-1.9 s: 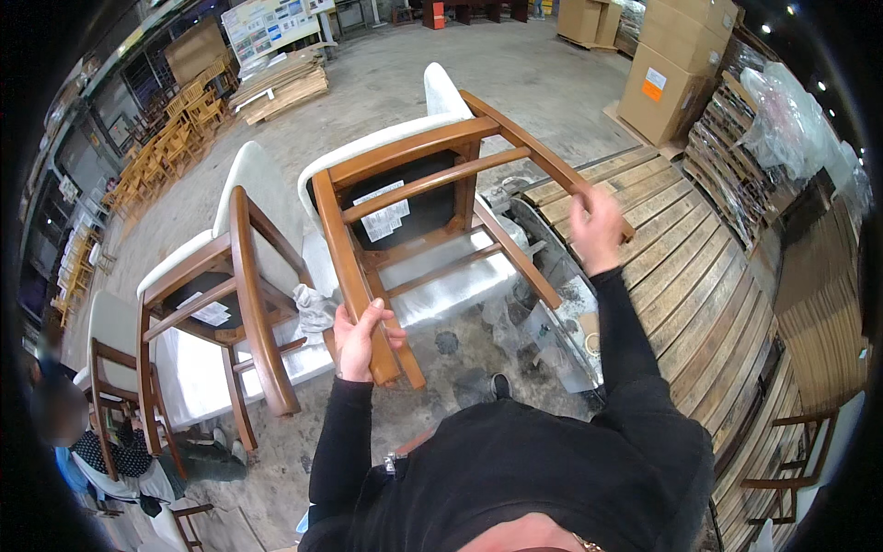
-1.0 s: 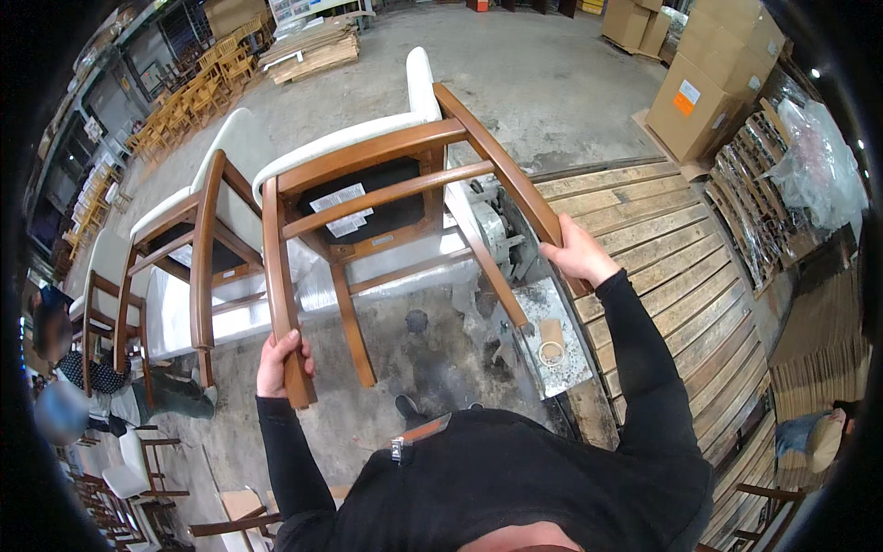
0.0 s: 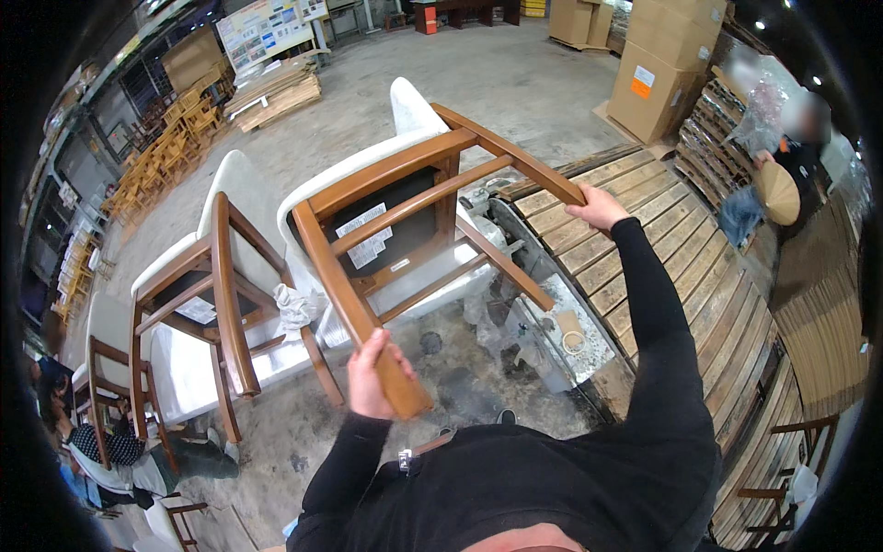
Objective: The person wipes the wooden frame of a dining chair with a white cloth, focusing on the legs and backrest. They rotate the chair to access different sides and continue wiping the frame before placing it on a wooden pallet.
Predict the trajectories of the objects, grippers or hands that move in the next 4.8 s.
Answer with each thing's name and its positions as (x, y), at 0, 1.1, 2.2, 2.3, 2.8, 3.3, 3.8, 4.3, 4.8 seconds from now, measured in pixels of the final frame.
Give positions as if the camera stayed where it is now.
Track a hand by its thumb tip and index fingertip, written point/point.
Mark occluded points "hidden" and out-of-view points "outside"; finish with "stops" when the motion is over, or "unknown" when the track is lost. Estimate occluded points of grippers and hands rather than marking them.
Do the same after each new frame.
wooden dining chair with cream upholstery: (386, 214) (389, 217) (407, 210) (406, 209) (414, 204) (409, 207) (421, 214) (433, 202) (430, 201)
left hand: (376, 335)/(386, 340) (377, 311)/(396, 317) (391, 284)/(356, 268) (379, 281)/(355, 258) (318, 123)/(305, 130) (316, 98)/(327, 105) (295, 121)/(307, 122) (284, 147)/(290, 146) (334, 182)/(334, 179)
right hand: (568, 211)/(579, 198) (445, 213)/(451, 217) (480, 180)/(485, 183) (478, 180)/(483, 183) (480, 185)/(493, 187) (445, 344)/(467, 327) (476, 282)/(460, 273) (468, 260)/(480, 251) (473, 254)/(483, 236)

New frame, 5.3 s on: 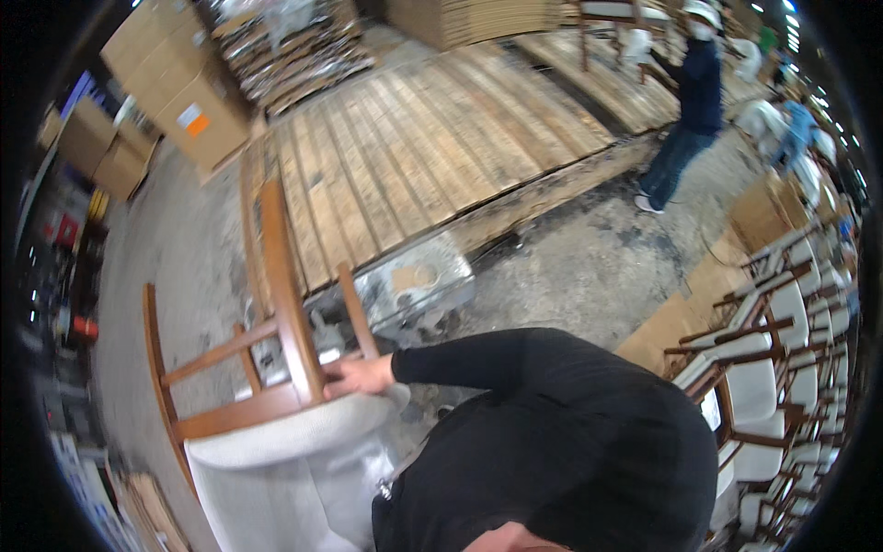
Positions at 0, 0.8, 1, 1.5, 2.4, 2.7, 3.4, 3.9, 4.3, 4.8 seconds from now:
wooden dining chair with cream upholstery: (269, 428) (305, 460) (300, 466) (265, 350) (314, 115) (318, 85) (310, 81) (304, 91) (304, 102) (301, 89)
left hand: (250, 542)/(245, 537) outside outside outside/(231, 541) (185, 87)/(153, 96) (257, 87)/(232, 79) (293, 129)/(297, 147) (280, 114)/(289, 130) (283, 137)/(291, 148) (286, 108)/(291, 138)
right hand: (321, 399)/(313, 381) (348, 404)/(313, 387) (321, 382)/(291, 370) (286, 224)/(289, 239) (384, 59)/(387, 65) (366, 67)/(381, 58) (363, 72)/(383, 59) (373, 76)/(388, 62) (377, 78)/(385, 64) (371, 59)/(377, 56)

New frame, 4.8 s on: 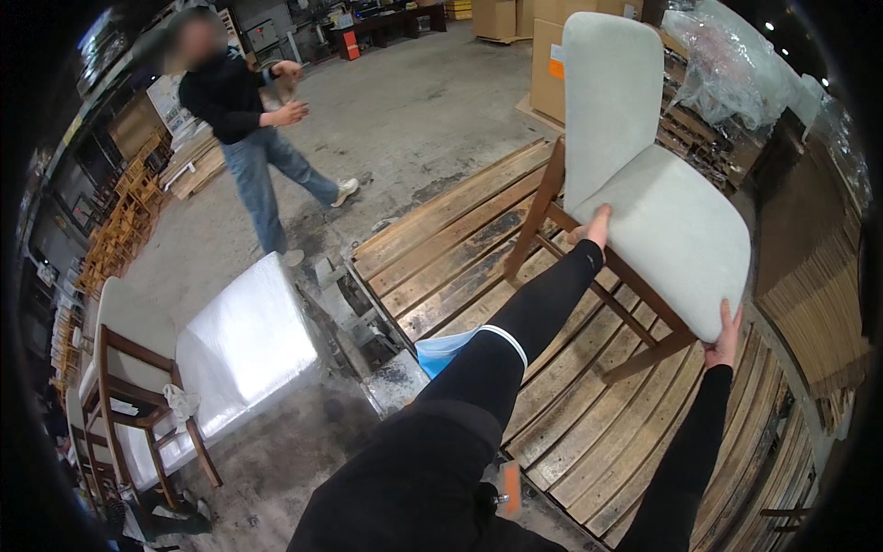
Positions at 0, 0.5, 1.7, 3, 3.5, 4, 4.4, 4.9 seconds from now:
wooden dining chair with cream upholstery: (642, 214) (635, 215) (622, 244) (560, 291) stops
wooden dining chair with cream upholstery: (131, 386) (131, 386) (131, 386) (131, 386) (131, 386) (131, 386) (83, 409) (83, 408)
white wiping cloth: (179, 403) (179, 403) (179, 403) (179, 403) (179, 403) (179, 403) (190, 427) (98, 341)
left hand: (609, 197)/(580, 221) (584, 185)/(570, 203) (345, 493)/(337, 501) (276, 550)/outside (171, 470)/(177, 477) (137, 482)/(127, 476) (137, 484)/(129, 477) (133, 482)/(122, 469)
right hand: (727, 296)/(735, 293) (694, 291)/(712, 297) (724, 309)/(717, 314) (325, 479)/(332, 469) (297, 405)/(312, 404) (198, 425)/(196, 415) (204, 457)/(198, 442) (100, 361)/(98, 356)

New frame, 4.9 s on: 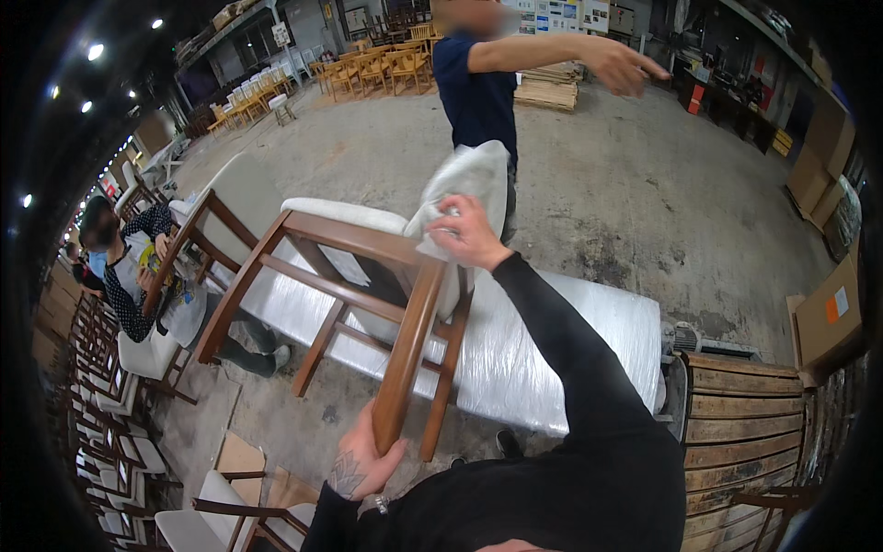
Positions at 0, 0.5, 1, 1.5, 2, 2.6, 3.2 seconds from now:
white wiping cloth: (455, 193) (354, 399) (375, 335) (395, 293) (323, 284) (275, 278) (282, 247)
left hand: (402, 444)/(371, 398) (392, 447)/(356, 403) (313, 447)/(276, 420) (399, 436)/(368, 416) (408, 444)/(386, 431) stops
right hand: (447, 224)/(445, 212) (393, 420)/(395, 410) (388, 395)/(387, 379) (389, 296)/(391, 275) (315, 279)/(320, 261) (282, 269)/(291, 262) (272, 256)/(281, 253)

